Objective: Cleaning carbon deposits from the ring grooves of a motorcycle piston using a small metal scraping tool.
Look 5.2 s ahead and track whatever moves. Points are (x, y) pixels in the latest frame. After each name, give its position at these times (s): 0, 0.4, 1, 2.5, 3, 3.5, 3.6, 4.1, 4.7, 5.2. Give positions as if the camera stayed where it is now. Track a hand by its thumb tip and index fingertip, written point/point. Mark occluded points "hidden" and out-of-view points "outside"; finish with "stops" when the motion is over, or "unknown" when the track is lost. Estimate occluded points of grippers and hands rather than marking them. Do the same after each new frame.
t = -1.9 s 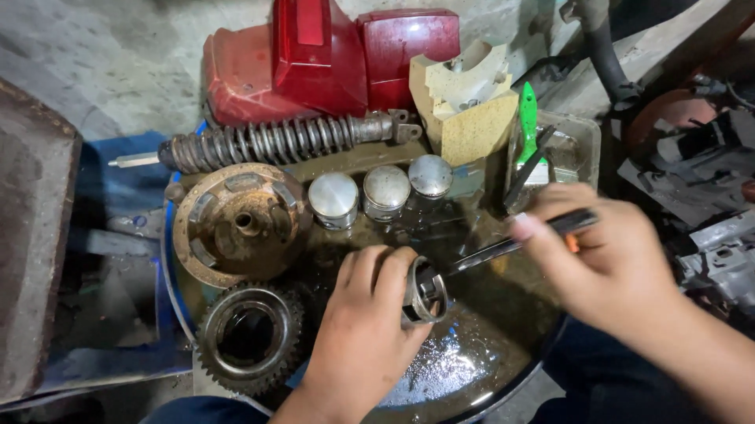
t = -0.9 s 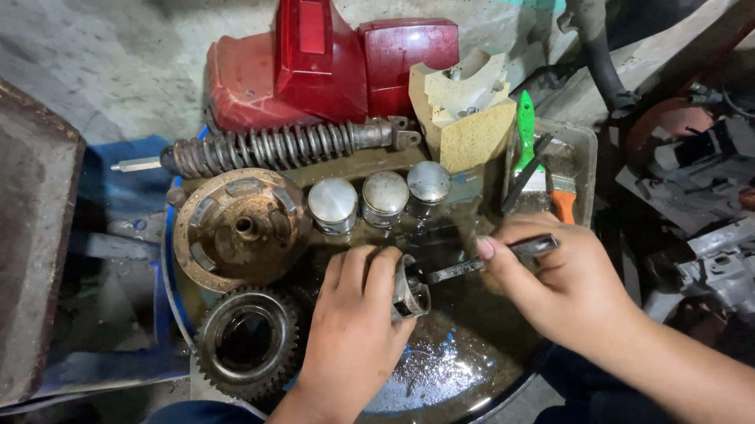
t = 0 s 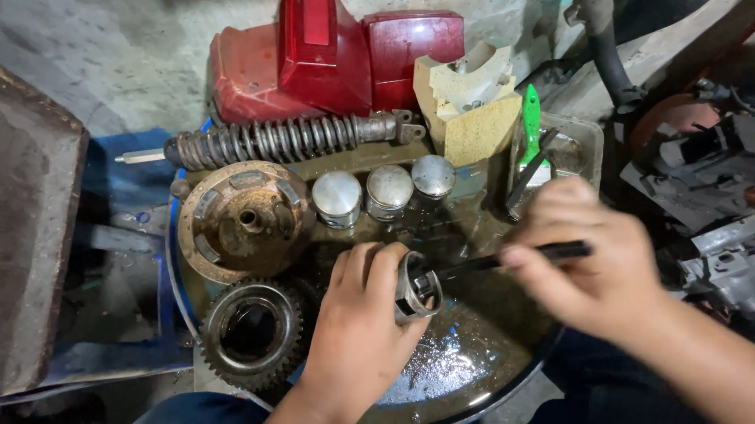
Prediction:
thin black cleaning brush: (505, 259) (516, 274) (493, 306) (486, 295) (510, 274) (506, 271) (487, 287) (509, 270) (489, 298) (582, 250)
left hand: (425, 306)/(401, 251) (429, 314)/(411, 261) (446, 321)/(422, 273) (434, 318)/(407, 260) (437, 320)/(409, 260) (432, 322)/(410, 261) (429, 327)/(413, 263) (430, 327)/(413, 263) (429, 320)/(413, 257) (416, 285)/(405, 253)
right hand: (500, 252)/(514, 270) (508, 292)/(496, 269) (483, 331)/(470, 300) (475, 316)/(460, 295) (514, 294)/(488, 269) (508, 284)/(488, 264) (476, 305)/(462, 286) (511, 286)/(488, 262) (478, 321)/(457, 293) (613, 259)/(562, 242)

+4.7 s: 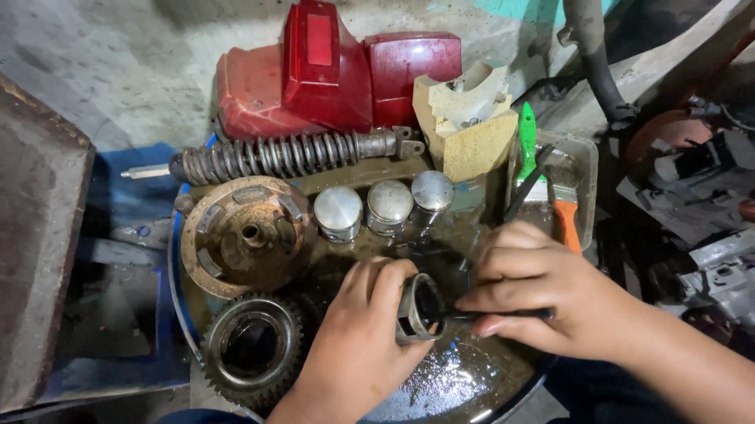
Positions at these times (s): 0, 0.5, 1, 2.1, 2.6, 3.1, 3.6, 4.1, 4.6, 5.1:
dirty metal piston: (418, 309) (412, 305) (406, 294) (406, 291) (412, 263) (406, 307) (406, 302) (427, 308) (430, 309) (420, 315)
thin black cleaning brush: (488, 313) (579, 266) (631, 277) (549, 299) (607, 228) (596, 211) (628, 205) (512, 294) (499, 311) (502, 336)
left hand: (430, 335)/(413, 271) (416, 300)/(406, 268) (417, 304)/(408, 260) (363, 297)/(417, 254) (362, 275)/(429, 231) (438, 331)/(412, 257) (434, 332)/(410, 266) (437, 333)/(428, 272) (438, 337)/(429, 274) (430, 348)/(435, 275)
right hand: (478, 336)/(458, 308) (609, 275)/(559, 258) (722, 261)/(667, 273) (549, 296)/(560, 307) (623, 212)/(624, 239) (602, 193)/(607, 206) (670, 171)/(647, 191) (510, 294)/(509, 307) (487, 331)/(489, 309) (483, 363)/(479, 326)

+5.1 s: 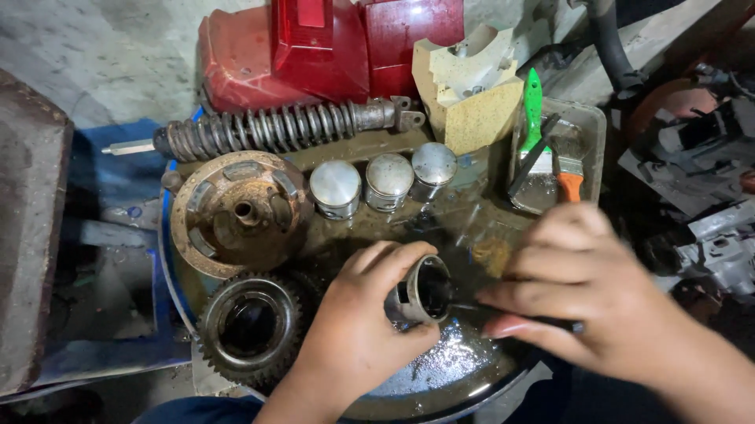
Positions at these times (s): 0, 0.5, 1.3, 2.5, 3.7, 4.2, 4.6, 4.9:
dirty metal piston: (420, 292) (415, 287) (413, 282) (425, 294) (427, 301) (426, 296) (445, 314) (437, 307)
thin black cleaning brush: (505, 312) (499, 292) (536, 277) (514, 319) (524, 344) (516, 339) (523, 348) (516, 356)
left hand: (430, 325)/(435, 251) (427, 319)/(433, 251) (435, 310)/(427, 244) (445, 320)/(441, 259) (449, 320)/(442, 259) (446, 327)/(440, 260) (470, 345)/(462, 282) (464, 337)/(455, 279)
right hand: (486, 340)/(482, 303) (490, 314)/(477, 283) (536, 280)/(520, 269) (494, 334)/(486, 301) (502, 355)/(504, 315) (495, 359)/(493, 320) (502, 368)/(485, 330) (492, 372)/(484, 335)

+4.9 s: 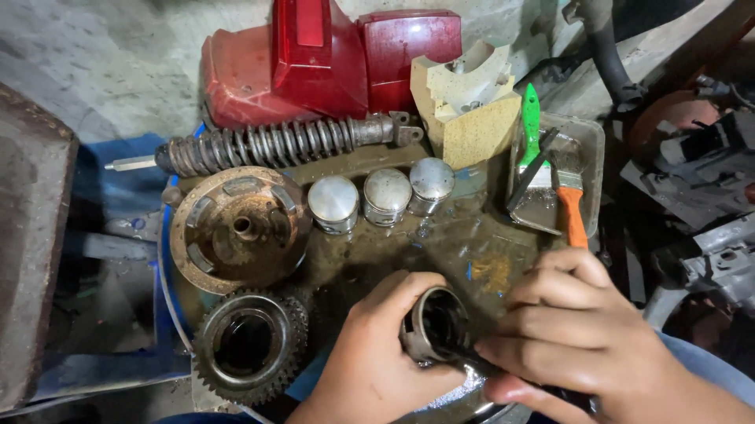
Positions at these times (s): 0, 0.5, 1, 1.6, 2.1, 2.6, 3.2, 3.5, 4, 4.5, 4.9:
thin black cleaning brush: (513, 377) (569, 354) (521, 373) (557, 355) (523, 376) (571, 354) (522, 375) (517, 378) (537, 382) (510, 390) (513, 380)
left hand: (462, 355)/(452, 297) (462, 355)/(451, 289) (462, 362)/(456, 296) (457, 353)/(450, 300) (461, 360)/(455, 301) (456, 348)/(451, 300) (457, 352)/(456, 298) (459, 350)/(456, 303) (454, 359)/(452, 306) (485, 361)/(461, 312) (457, 356)/(456, 302)
right hand: (488, 394)/(481, 355) (545, 381)/(521, 335) (494, 391)/(475, 355) (548, 382)/(511, 341) (497, 393)/(482, 354) (566, 372)/(527, 338) (502, 390)/(485, 349) (493, 389)/(481, 353) (546, 416)/(513, 362) (499, 406)/(486, 372) (499, 405)/(490, 360)

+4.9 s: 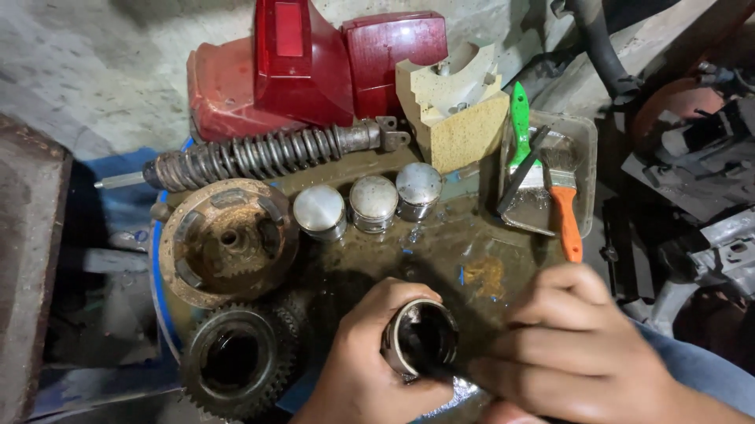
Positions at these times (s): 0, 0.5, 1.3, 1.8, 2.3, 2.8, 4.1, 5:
dirty metal piston: (421, 339) (415, 333) (420, 333) (421, 337) (424, 341) (433, 351) (430, 345) (422, 334)
thin black cleaning brush: (495, 391) (511, 385) (495, 381) (513, 386) (486, 389) (496, 394) (471, 394) (523, 394)
left hand: (443, 365)/(440, 310) (441, 362)/(435, 303) (441, 361)/(436, 298) (443, 357)/(440, 304) (457, 367)/(442, 305) (452, 377)/(451, 313) (462, 372)/(444, 313) (447, 362)/(439, 304)
right hand: (480, 418)/(474, 370) (501, 403)/(479, 359) (480, 404)/(469, 359) (518, 410)/(493, 370) (514, 377)/(493, 360) (506, 397)/(487, 381) (472, 409)/(453, 384) (539, 407)/(500, 383)

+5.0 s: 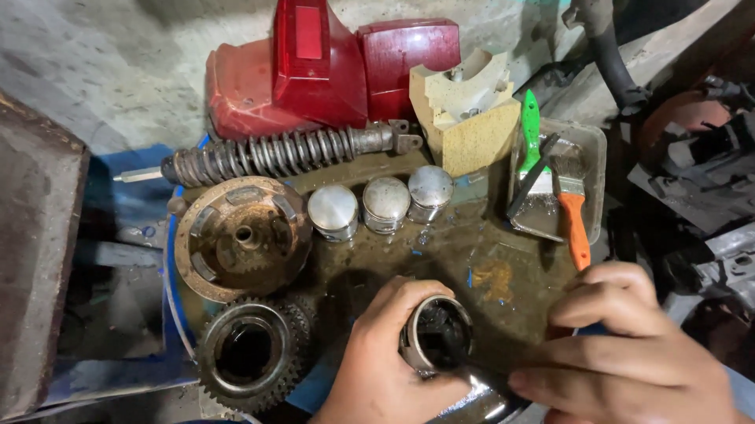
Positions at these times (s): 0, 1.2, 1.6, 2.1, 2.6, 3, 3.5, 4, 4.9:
thin black cleaning brush: (537, 396) (520, 385) (514, 391) (540, 387) (563, 383) (554, 381) (530, 406) (573, 381) (518, 402)
left hand: (461, 363)/(454, 305) (461, 370)/(454, 305) (458, 363)/(451, 306) (459, 363)/(454, 303) (463, 365)/(457, 303) (460, 355)/(448, 303) (481, 369)/(458, 318) (460, 365)/(455, 309) (464, 367)/(449, 308)
right hand: (554, 409)/(513, 385) (502, 406)/(480, 368) (485, 403)/(462, 374) (538, 417)/(502, 375) (559, 405)/(522, 362) (548, 407)/(506, 367) (508, 423)/(480, 391) (577, 401)/(524, 363) (492, 414)/(466, 378)

